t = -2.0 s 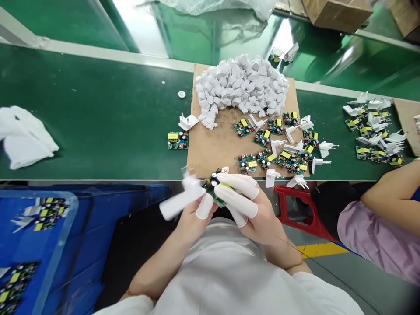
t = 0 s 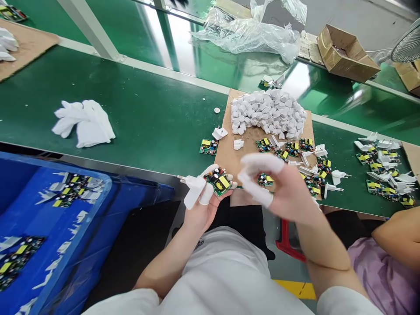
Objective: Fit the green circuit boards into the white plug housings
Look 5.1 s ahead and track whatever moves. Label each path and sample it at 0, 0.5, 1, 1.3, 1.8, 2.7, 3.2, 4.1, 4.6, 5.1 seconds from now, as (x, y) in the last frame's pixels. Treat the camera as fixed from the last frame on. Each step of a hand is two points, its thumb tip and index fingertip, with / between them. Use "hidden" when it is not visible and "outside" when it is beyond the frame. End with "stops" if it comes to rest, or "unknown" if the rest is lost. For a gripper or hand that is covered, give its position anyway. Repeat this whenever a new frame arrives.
green circuit board with white plug: (219, 182) (236, 185) (247, 193) (251, 196) (254, 199) (257, 199) (251, 201) (281, 179) (328, 98) hidden
white putty piece: (243, 176) (237, 190) (238, 205) (240, 207) (242, 207) (241, 205) (236, 202) hidden hidden hidden
left hand: (212, 181)/(216, 171) (225, 198)/(220, 177) (235, 199)/(230, 180) (240, 199)/(240, 184) (241, 204)/(245, 187) (239, 199)/(227, 195) (228, 199)/(221, 192) (243, 182)/(239, 176) (245, 187)/(244, 171) (208, 156)/(211, 140)
right hand: (241, 174)/(236, 167) (236, 200)/(231, 188) (230, 218)/(237, 189) (237, 220)/(240, 202) (234, 214)/(236, 204) (243, 218)/(242, 192) (238, 217)/(234, 201) (254, 201)/(245, 180) (310, 91)/(301, 99) unknown

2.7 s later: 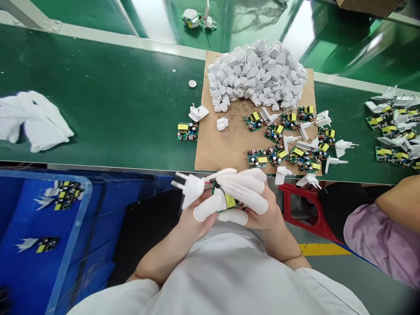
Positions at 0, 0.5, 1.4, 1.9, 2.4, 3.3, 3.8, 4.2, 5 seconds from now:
green circuit board with white plug: (227, 198) (223, 199) (247, 173) (335, 22) hidden hidden hidden hidden (228, 13)
green circuit board with white plug: (188, 131) (188, 131) (188, 131) (188, 131) (191, 132) (170, 164) (166, 165) (168, 164) (170, 165)
left hand: (216, 193)/(209, 187) (207, 194)/(202, 184) (223, 171)/(219, 164) (225, 177)/(229, 156) (190, 143)/(191, 124) (154, 154)/(168, 152) (149, 154)/(167, 151) (152, 152)/(168, 152) (157, 155)/(172, 153)
right hand: (221, 216)/(214, 187) (217, 214)/(208, 198) (233, 194)/(220, 170) (309, 29)/(298, 46) unknown

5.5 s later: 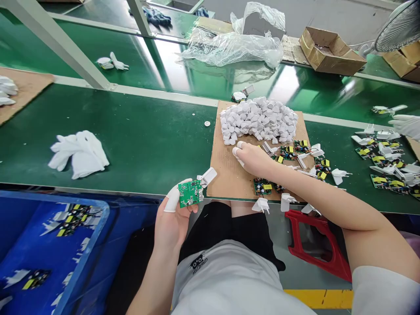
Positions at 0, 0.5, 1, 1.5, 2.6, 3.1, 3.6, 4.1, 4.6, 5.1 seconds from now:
green circuit board with white plug: (190, 193) (192, 194) (221, 199) (246, 206) (253, 214) (249, 216) (246, 216) (242, 206) (246, 210) (247, 217)
white putty piece: hidden (246, 153) (257, 191) (249, 211) (246, 221) (244, 222) (242, 220) (239, 210) (240, 214) (242, 221)
left hand: (182, 183)/(189, 182) (184, 185)/(190, 183) (214, 194)/(217, 183) (236, 204)/(236, 192) (255, 218)/(249, 204) (257, 220)/(250, 205) (240, 211)/(247, 199) (239, 202)/(234, 192) (242, 215)/(235, 200) (244, 219)/(240, 206)
right hand: (245, 157)/(236, 160) (243, 154)/(236, 153) (251, 200)/(240, 183) (249, 215)/(251, 207) (245, 233)/(255, 205) (243, 235)/(252, 207) (242, 233)/(240, 217) (255, 225)/(261, 198) (237, 219)/(236, 203) (239, 223)/(235, 210)

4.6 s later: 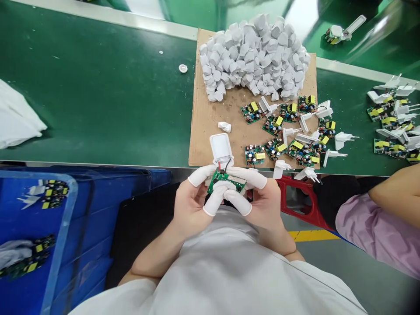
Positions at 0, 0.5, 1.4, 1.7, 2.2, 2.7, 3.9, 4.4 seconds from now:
green circuit board with white plug: (227, 185) (228, 191) (224, 196) (228, 189) (225, 187) (223, 186) (222, 191) (224, 190)
white putty piece: (225, 186) (227, 194) (226, 197) (229, 188) (226, 186) (224, 186) (222, 191) (224, 190)
left hand: (228, 187)/(220, 170) (229, 192)/(225, 178) (226, 190)/(231, 188) (227, 187)/(232, 172) (219, 186)/(224, 167) (223, 188)/(228, 163) (222, 189)/(228, 172) (218, 190)/(229, 172)
right hand: (221, 192)/(220, 174) (224, 196)/(219, 182) (224, 204)/(216, 182) (222, 194)/(219, 176) (213, 199)/(219, 175) (223, 193)/(218, 172) (224, 185)/(216, 181) (219, 188)/(216, 179)

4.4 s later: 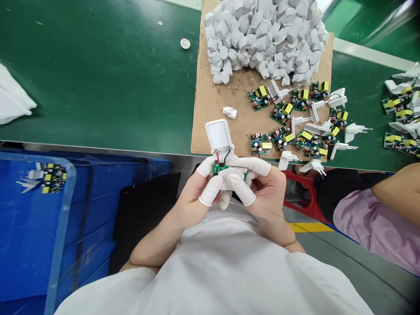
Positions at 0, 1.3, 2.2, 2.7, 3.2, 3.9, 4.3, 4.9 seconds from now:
white putty piece: (230, 178) (228, 182) (227, 183) (224, 186) (225, 183) stops
left hand: (224, 177)/(235, 159) (224, 186)/(237, 153) (212, 179)/(225, 161) (210, 181)/(231, 161) (229, 193)/(229, 148) (226, 184)/(232, 147) (228, 188)/(234, 149) (234, 184)/(231, 166)
right hand: (224, 175)/(221, 166) (222, 187)/(218, 165) (222, 179)/(217, 172) (227, 178)/(219, 172) (222, 176)/(218, 170) (228, 191)/(217, 164) (232, 175)/(219, 168) (221, 170)/(226, 176)

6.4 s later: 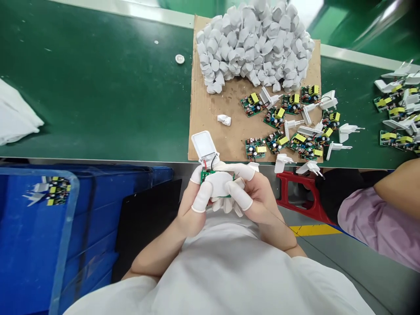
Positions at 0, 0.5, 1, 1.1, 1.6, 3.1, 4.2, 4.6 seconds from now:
green circuit board with white plug: (219, 185) (219, 165) (204, 172) (196, 171) (178, 170) (185, 170) (194, 168) (197, 169)
small white putty lump: (224, 120) (224, 120) (224, 120) (224, 120) (220, 112) (219, 118) stops
white putty piece: hidden hidden hidden hidden hidden (235, 91) (225, 136) (202, 172)
left hand: (210, 180)/(223, 167) (202, 177)/(210, 154) (185, 165)/(195, 148) (178, 165)/(188, 149) (155, 168)/(170, 152) (169, 168)/(181, 153) (182, 168)/(190, 152) (201, 174)/(197, 155)
right hand: (219, 191)/(208, 172) (225, 181)/(211, 170) (235, 189)/(219, 157) (248, 150)/(241, 102) (231, 123)/(221, 119) (239, 95)/(235, 95) (224, 135)/(213, 129) (214, 182)/(192, 184)

